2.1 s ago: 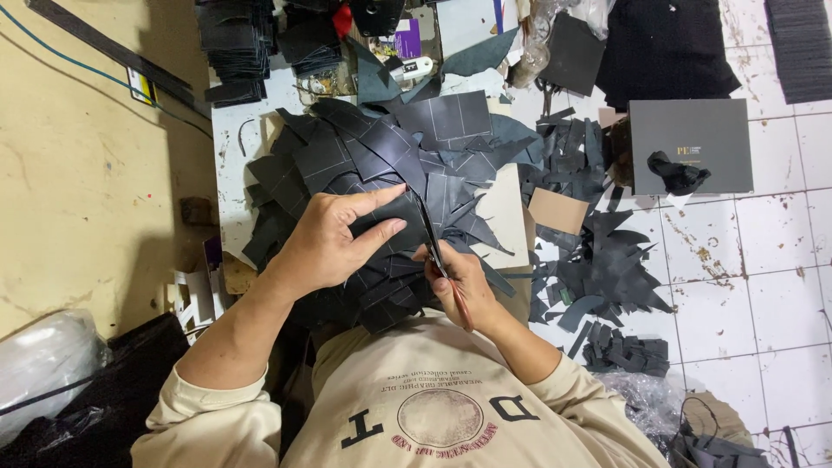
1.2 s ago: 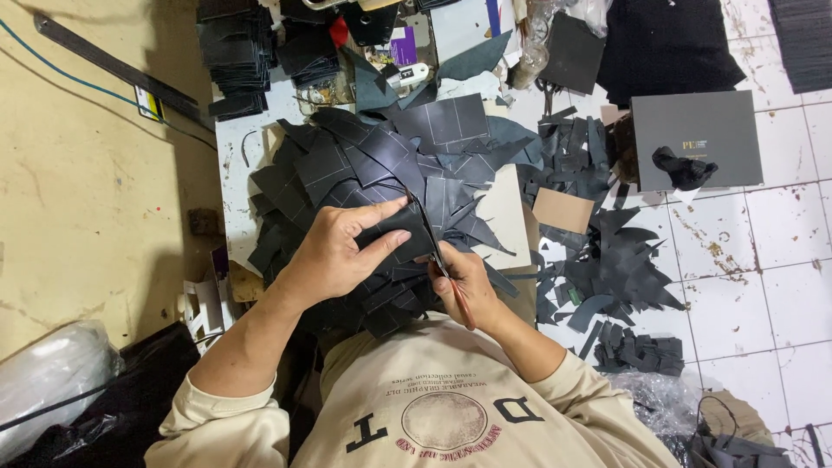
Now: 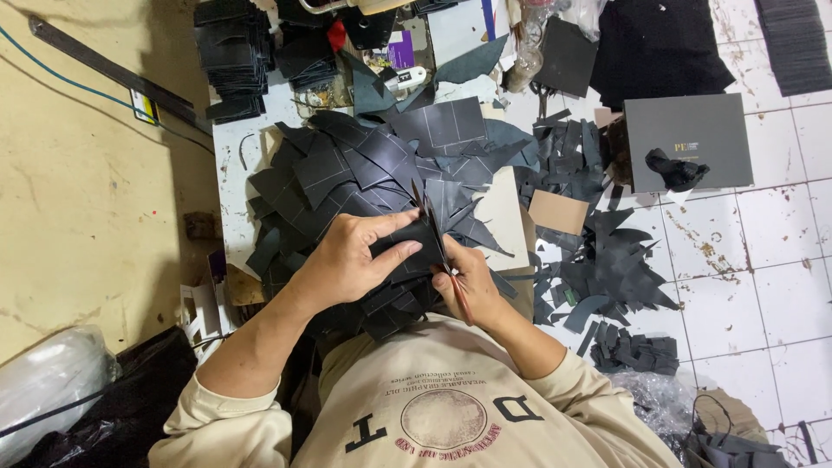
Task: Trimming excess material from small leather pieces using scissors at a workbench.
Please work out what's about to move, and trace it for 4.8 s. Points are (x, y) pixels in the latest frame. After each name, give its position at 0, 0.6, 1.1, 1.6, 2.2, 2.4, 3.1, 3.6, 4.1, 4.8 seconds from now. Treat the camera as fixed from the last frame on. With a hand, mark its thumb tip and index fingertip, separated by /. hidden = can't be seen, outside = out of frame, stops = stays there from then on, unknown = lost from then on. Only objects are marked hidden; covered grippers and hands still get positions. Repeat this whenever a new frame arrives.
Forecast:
red-handled scissors: (443, 257) (465, 235) (439, 264) (429, 262) (431, 260) (432, 260) (434, 261) (432, 255) stops
small black leather rectangle: (408, 243) (403, 233) (380, 189) (399, 204) (399, 201) (398, 202) (401, 211) (400, 222) (403, 236) (400, 242)
left hand: (415, 243)/(425, 216) (406, 240)/(401, 164) (367, 205)/(370, 189) (386, 219)/(390, 202) (385, 218)/(388, 199) (386, 219)/(388, 199) (396, 228)/(399, 209) (400, 235)/(402, 218) (404, 244)/(409, 226) (399, 247)/(405, 229)
right hand: (432, 274)/(433, 272) (436, 241)/(432, 239) (439, 281)/(412, 262) (423, 280)/(402, 254) (428, 277)/(409, 262) (427, 281)/(411, 263) (429, 276)/(414, 263) (429, 275)/(414, 265) (432, 267)/(425, 276) (427, 256)/(424, 274)

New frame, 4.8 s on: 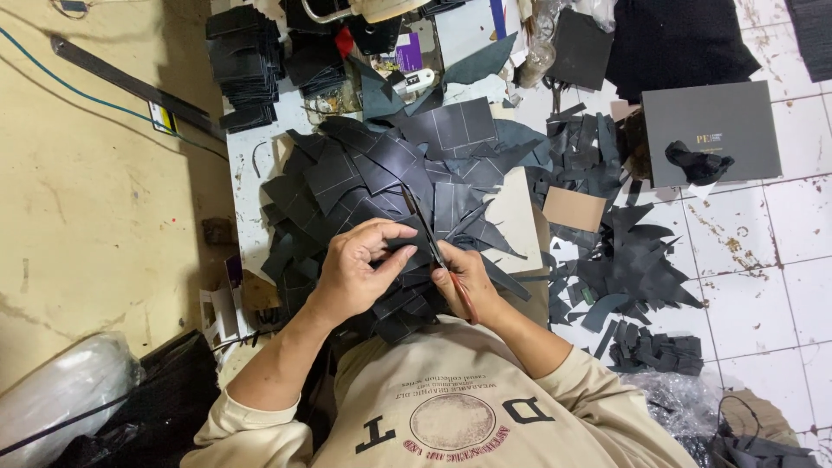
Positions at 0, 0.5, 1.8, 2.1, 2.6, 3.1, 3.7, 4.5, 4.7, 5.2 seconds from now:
red-handled scissors: (438, 256) (498, 221) (505, 218) (504, 222) (496, 216) (454, 200) (448, 176) (432, 187) (428, 202) (433, 270)
small black leather rectangle: (410, 246) (414, 217) (295, 61) (318, 46) hidden hidden hidden hidden hidden hidden
left hand: (408, 250)/(414, 233) (415, 226)/(423, 196) (295, 52)/(286, 59) (323, 53)/(297, 54) outside/(460, 458) outside (454, 467)/(490, 452) outside (407, 250)/(390, 191) (368, 200)/(361, 192)
right hand: (436, 259)/(434, 277) (519, 214)/(473, 217) (522, 224)/(482, 221) (517, 225)/(481, 225) (509, 218)/(476, 216) (438, 211)/(441, 174) (434, 189)/(436, 185) (411, 204)/(412, 198) (413, 219)/(411, 209) (439, 293)/(415, 291)

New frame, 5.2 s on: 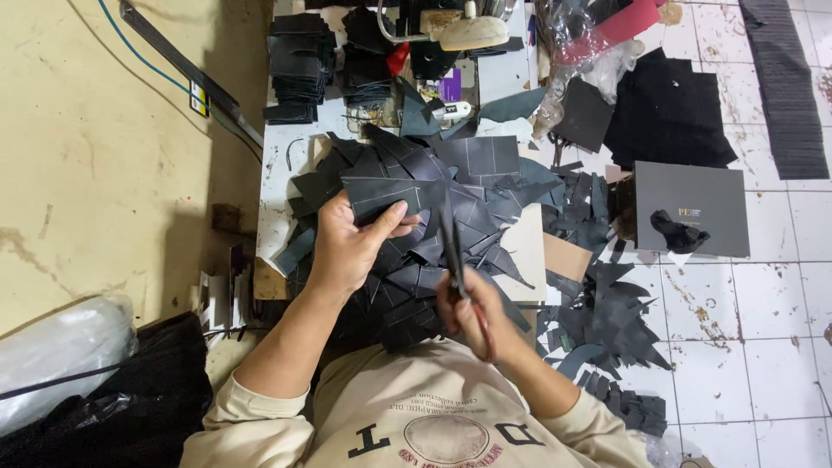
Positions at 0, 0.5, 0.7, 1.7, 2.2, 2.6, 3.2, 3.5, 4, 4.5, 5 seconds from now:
red-handled scissors: (458, 279) (444, 273) (445, 273) (446, 272) (451, 266) (448, 265) (442, 267) (446, 270) (446, 271) (453, 271) (453, 273)
small black leather piece with marked lines: (387, 200) (400, 221) (402, 224) (398, 223) (405, 231) (400, 209) (415, 190) (421, 190) (419, 195) (426, 214) (433, 222)
left hand: (410, 203)/(402, 195) (418, 228)/(403, 213) (416, 228)/(401, 210) (425, 230)/(411, 216) (425, 239)/(412, 222) (415, 230)/(391, 198) (414, 222)/(411, 200) (418, 223)/(414, 202) (421, 225)/(416, 203) (429, 239)/(425, 218) (431, 245)/(427, 221)
right hand: (464, 301)/(435, 298) (439, 283)/(417, 268) (435, 286)/(418, 268) (442, 284)/(423, 272) (451, 279)/(425, 267) (450, 282)/(424, 274) (445, 283)/(418, 277) (445, 287)/(419, 273) (447, 285)/(423, 275) (451, 278)/(429, 274) (447, 284)/(426, 271)

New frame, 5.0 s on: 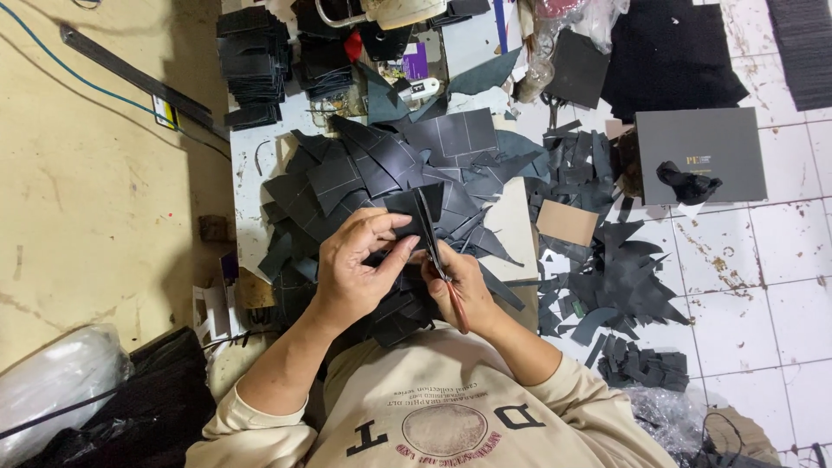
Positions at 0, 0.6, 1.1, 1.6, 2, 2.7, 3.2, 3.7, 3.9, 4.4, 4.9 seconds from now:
red-handled scissors: (439, 265) (439, 264) (440, 260) (442, 257) (442, 256) (441, 254) (484, 236) (486, 238) (484, 236) (488, 232) (489, 230)
small black leather piece with marked lines: (410, 216) (413, 222) (415, 226) (420, 231) (419, 231) (419, 234) (351, 183) (256, 105) (252, 126) (261, 111) (243, 53)
left hand: (411, 240)/(402, 216) (412, 248)/(410, 220) (418, 248)/(415, 222) (420, 250)/(414, 217) (420, 252)/(413, 217) (421, 255)/(416, 219) (351, 204)/(341, 177) (253, 103)/(253, 96) (248, 120)/(249, 119) (260, 115)/(259, 98) (256, 61)/(225, 48)
right hand: (431, 279)/(413, 265) (433, 274)/(418, 266) (436, 274)/(426, 275) (437, 273)/(428, 274) (439, 267)/(429, 274) (440, 265)/(425, 267) (502, 239)/(458, 237) (501, 246)/(462, 245) (497, 243)/(462, 243) (498, 236)/(466, 238) (493, 232)/(466, 236)

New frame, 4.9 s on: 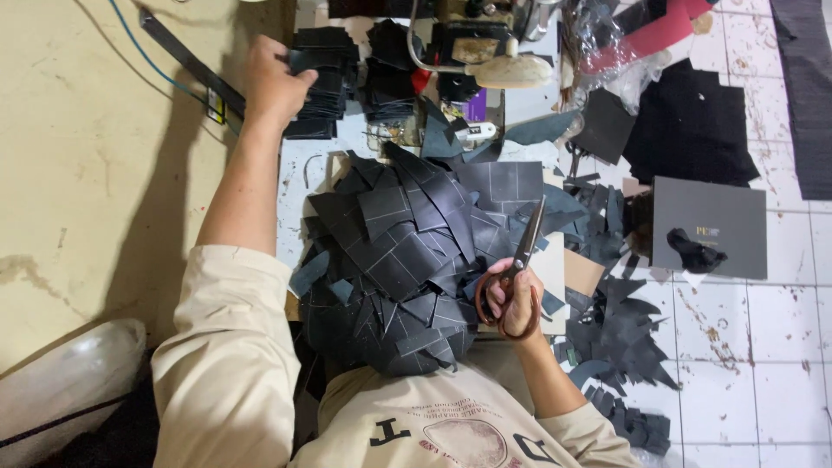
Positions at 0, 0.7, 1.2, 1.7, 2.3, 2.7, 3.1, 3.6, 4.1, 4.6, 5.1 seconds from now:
red-handled scissors: (517, 269) (513, 267) (513, 298) (496, 322) (489, 327) (489, 320) (486, 317) (486, 315) (490, 314) (491, 310) (501, 304)
long tapered black leather strip: (438, 195) (448, 191) (459, 211) (477, 267) (484, 274) (489, 272) (478, 274) (470, 287) (476, 295) (477, 299) (469, 288)
left hand: (313, 71)/(286, 54) (436, 193)/(441, 166) (425, 186)/(419, 179) (462, 262)/(455, 248) (466, 268)/(473, 245) (470, 268)/(473, 249) (471, 269)/(470, 250) (472, 277)/(472, 261) (478, 287)/(484, 272) (480, 291)/(486, 275) (459, 303)/(458, 279)
right hand: (523, 272)/(493, 270) (513, 273)/(487, 264) (509, 308)/(486, 296) (498, 339)/(461, 313) (481, 345)/(456, 310) (491, 340)/(459, 313) (484, 346)/(461, 322) (482, 340)/(461, 318) (487, 332)/(472, 325) (491, 326)/(477, 325) (504, 318)/(479, 318)

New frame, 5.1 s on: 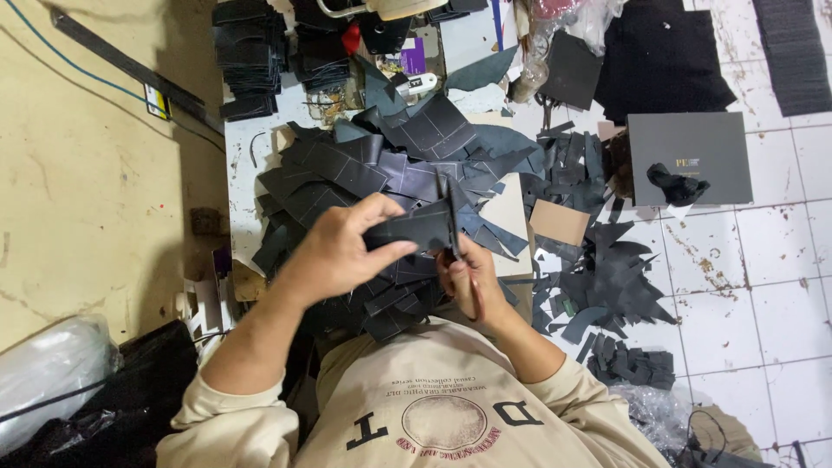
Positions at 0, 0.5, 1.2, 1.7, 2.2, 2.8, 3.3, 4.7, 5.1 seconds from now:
red-handled scissors: (455, 250) (456, 252) (460, 249) (442, 262) (444, 264) (442, 265) (445, 264) (450, 260) (458, 254)
long tapered black leather strip: (410, 231) (373, 214) (398, 182) (389, 176) (384, 168) (376, 166) (384, 173) (409, 198) (403, 220)
left hand: (407, 251)/(403, 227) (349, 221)/(361, 195) (408, 206)/(408, 207) (406, 216)/(395, 181) (412, 222)/(399, 186) (408, 219)/(392, 182) (415, 228)/(402, 194) (435, 253)/(427, 219) (406, 238)/(418, 229)
right hand: (455, 261)/(437, 269) (465, 262)/(432, 263) (469, 259)/(431, 257) (441, 277)/(420, 264) (442, 279)/(418, 263) (443, 281)/(423, 274) (442, 279)/(425, 268) (445, 271)/(435, 271) (461, 271)/(434, 269)

